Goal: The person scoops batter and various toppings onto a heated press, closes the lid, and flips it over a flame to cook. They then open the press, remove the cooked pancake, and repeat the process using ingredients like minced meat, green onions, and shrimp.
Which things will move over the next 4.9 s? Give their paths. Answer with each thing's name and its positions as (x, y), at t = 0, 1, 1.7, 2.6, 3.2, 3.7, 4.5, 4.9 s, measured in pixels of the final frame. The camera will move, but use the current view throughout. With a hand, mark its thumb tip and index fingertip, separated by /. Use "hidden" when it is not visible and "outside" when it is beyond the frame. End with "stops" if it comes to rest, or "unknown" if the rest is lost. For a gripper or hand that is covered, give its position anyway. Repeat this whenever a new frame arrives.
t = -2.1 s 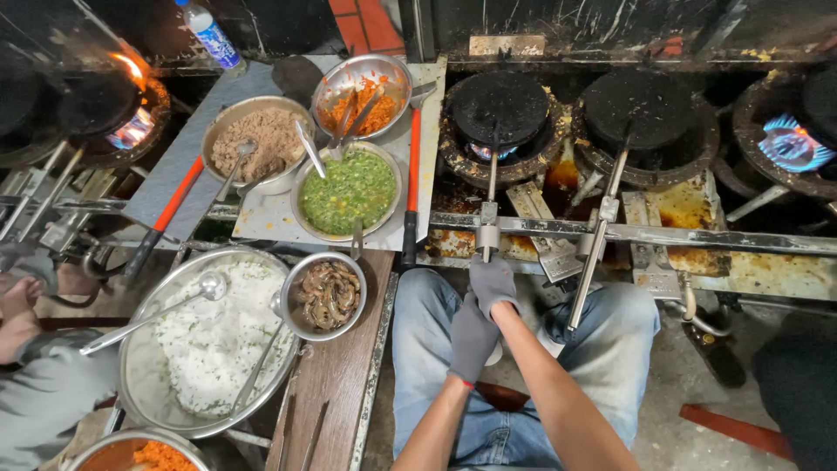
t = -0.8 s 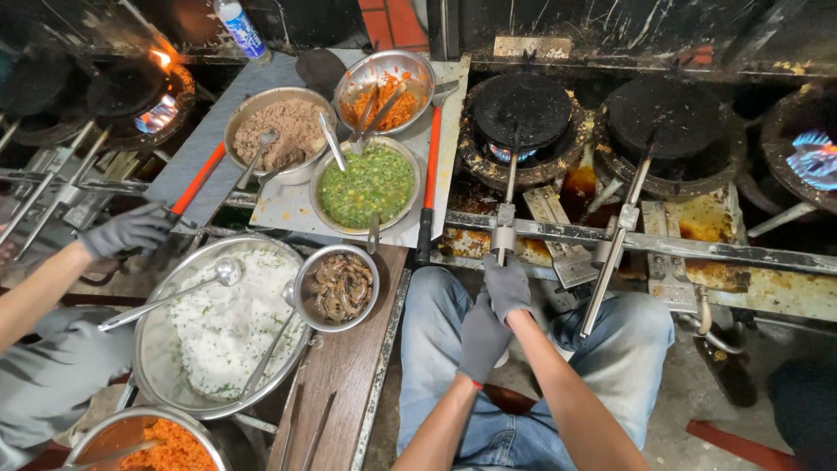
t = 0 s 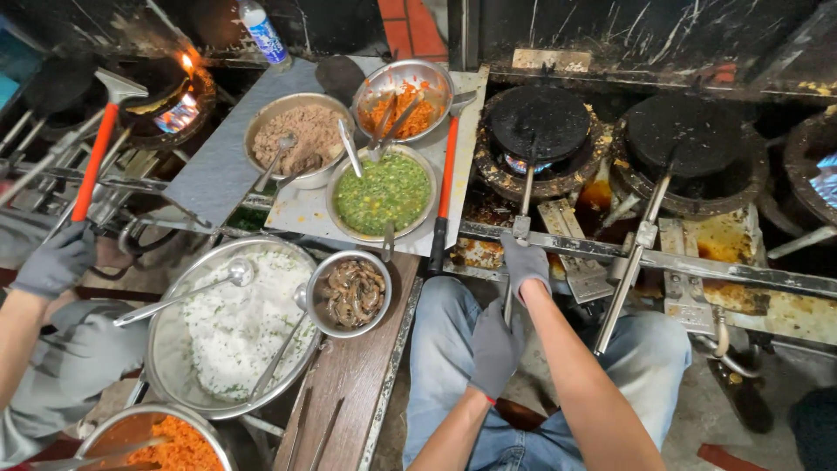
black round hinged press with long steel handle: (539, 127) (537, 119) (531, 123) (536, 121) (564, 95) (562, 75) (561, 69) (556, 66)
spatula with long orange handle: (447, 177) (447, 177) (447, 177) (449, 176) (487, 224) (484, 186) (521, 146) (518, 148)
left hand: (516, 313)/(505, 297) (519, 310)/(509, 319) (500, 363)/(485, 342) (453, 245)/(438, 233) (465, 294)/(462, 271) (459, 234)/(464, 211) (496, 172)/(500, 168) (501, 176)/(502, 173)
right hand: (503, 235)/(520, 257) (500, 249)/(511, 266) (499, 245)/(493, 257) (476, 325)/(491, 327) (578, 85)/(597, 120) outside outside outside

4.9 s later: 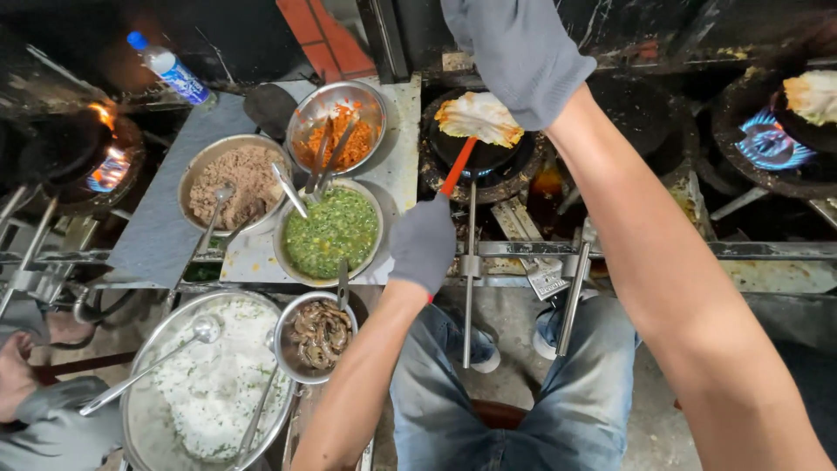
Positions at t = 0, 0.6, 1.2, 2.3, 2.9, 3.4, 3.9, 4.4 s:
black round hinged press with long steel handle: (473, 92) (478, 75) (482, 59) (477, 101) (460, 143) (467, 137) stops
spatula with long orange handle: (455, 173) (458, 200) (468, 197) (413, 222) (389, 226) stops
small steel ladle with flat handle: (343, 277) (343, 277) (343, 277) (343, 277) (343, 277) (320, 249) (317, 257) (325, 228)
left hand: (440, 212)/(441, 207) (446, 255)/(460, 259) (466, 264)/(448, 244) (414, 299)/(398, 278) (352, 311)/(307, 298) (309, 271)/(303, 247) (301, 279)/(300, 271) (322, 267)/(328, 240)
right hand: (472, 7)/(475, 27) outside/(491, 10) outside (483, 95)/(519, 139) (431, 340)/(436, 324) (457, 314)/(461, 340) stops

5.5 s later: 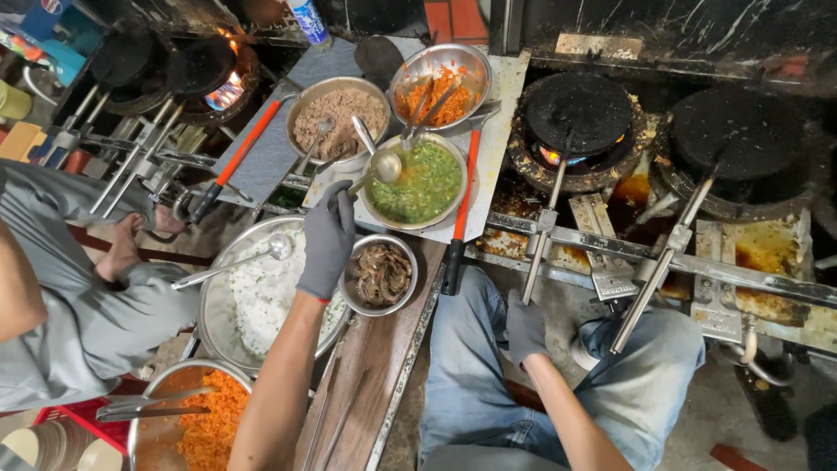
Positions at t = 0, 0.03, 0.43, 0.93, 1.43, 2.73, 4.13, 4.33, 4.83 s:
black round hinged press with long steel handle: (577, 116) (576, 117) (574, 118) (569, 118) (573, 113) (616, 30) (601, 37) (597, 35) (605, 19)
small steel ladle with flat handle: (375, 173) (376, 172) (393, 193) (389, 196) (399, 194) (591, 99) (582, 111) (566, 95) (564, 98)
left hand: (347, 195)/(350, 185) (348, 195)/(350, 186) (363, 207)/(369, 200) (320, 208)/(341, 204) (323, 205)/(347, 200) (578, 105)/(579, 98) (551, 119)/(555, 110) (530, 107)/(536, 99) (529, 111)/(535, 105)
right hand: (511, 291)/(509, 315) (510, 291)/(508, 315) (511, 290)/(507, 317) (505, 292)/(537, 272) (497, 320)/(510, 326) outside outside outside outside

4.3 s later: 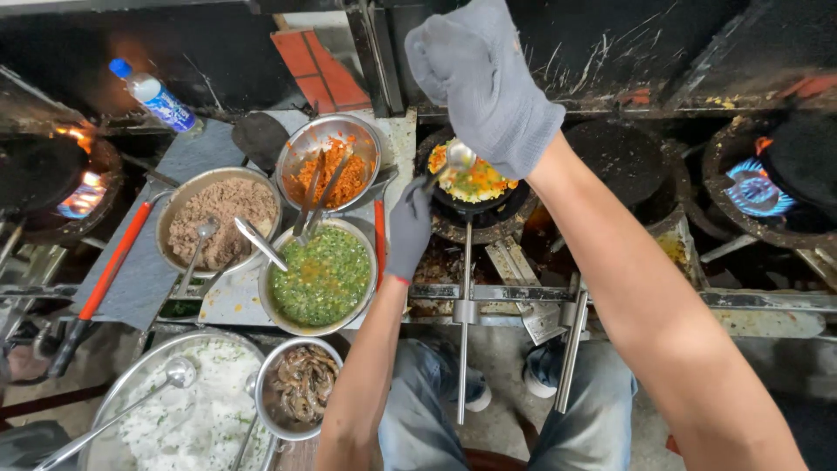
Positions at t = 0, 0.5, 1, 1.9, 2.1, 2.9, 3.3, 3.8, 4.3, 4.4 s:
black round hinged press with long steel handle: (460, 128) (461, 113) (469, 106) (466, 106) (457, 121) (444, 132) (457, 128) stops
small steel ladle with flat handle: (450, 164) (447, 164) (448, 163) (454, 157) (427, 165) (424, 177) (436, 161) (429, 159) (421, 154) (422, 153)
left hand: (418, 190)/(422, 178) (418, 191)/(423, 182) (413, 185)/(418, 179) (432, 172)/(434, 168) (410, 190)/(413, 185) (410, 201)/(412, 192) (436, 209)/(437, 188) (416, 188)/(414, 177) stops
right hand: (445, 29)/(460, 86) (472, 4)/(494, 66) outside/(488, 38) outside/(479, 46) outside/(454, 76) (417, 27)/(450, 93) outside/(476, 67) (437, 9)/(465, 73) (436, 8)/(461, 76) (446, 1)/(474, 66)

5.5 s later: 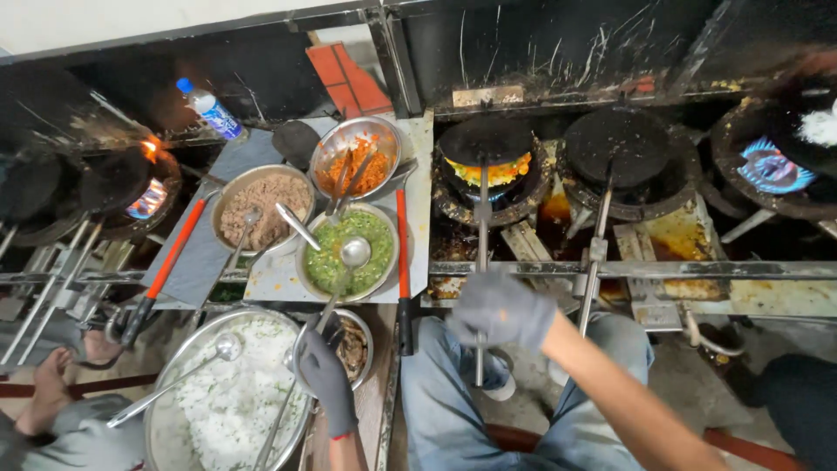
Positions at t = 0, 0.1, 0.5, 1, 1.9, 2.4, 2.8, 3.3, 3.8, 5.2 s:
black round hinged press with long steel handle: (485, 143) (481, 159) (481, 165) stops
spatula with long orange handle: (403, 251) (403, 251) (403, 251) (403, 251) (403, 251) (404, 251) (418, 270) (444, 329) (446, 328) (432, 316)
small steel ladle with flat handle: (345, 275) (345, 285) (349, 305) stops
left hand: (312, 334)/(325, 322) (334, 343)/(351, 344) (460, 384)/(465, 379) (481, 380)/(479, 373) (488, 384)/(493, 389) (422, 327)/(391, 312) (421, 347)/(412, 330) (439, 419)/(450, 410) (440, 409)/(453, 404) (424, 398)/(410, 376)
right hand: (466, 329)/(476, 329) (477, 359)/(467, 358) (473, 371)/(470, 372) (470, 354)/(474, 349) (472, 352)/(468, 351) (467, 358)/(465, 350) (469, 355)/(468, 351) (468, 353)/(468, 352) (476, 353)/(479, 354) (471, 349)/(477, 352)

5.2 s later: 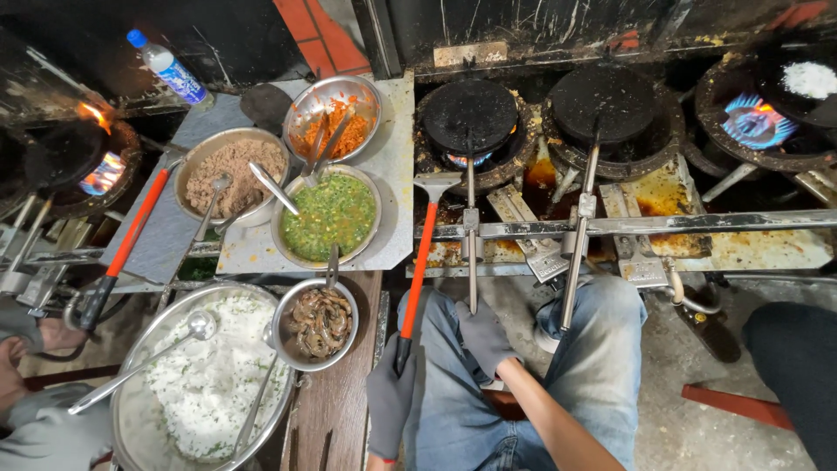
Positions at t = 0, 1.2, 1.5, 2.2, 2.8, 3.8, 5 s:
black round hinged press with long steel handle: (469, 118) (470, 118) (469, 117) (466, 117) (464, 109) (438, 108) (483, 39)
spatula with long orange handle: (418, 277) (431, 276) (432, 275) (438, 261) (444, 243) (384, 190) (384, 190)
long metal tongs: (310, 449) (310, 449) (310, 449) (310, 449) (310, 449) (310, 449) (447, 141)
left hand: (413, 354)/(397, 333) (425, 349)/(411, 327) (426, 350)/(411, 328) (427, 337)/(415, 316) (434, 313)/(428, 298) (383, 312)/(370, 299) (447, 186)/(453, 190)
right hand: (460, 305)/(466, 308) (460, 307)/(464, 310) (460, 307)/(465, 309) (479, 298)/(478, 286) (443, 301)/(446, 303) (448, 231)/(448, 236) outside

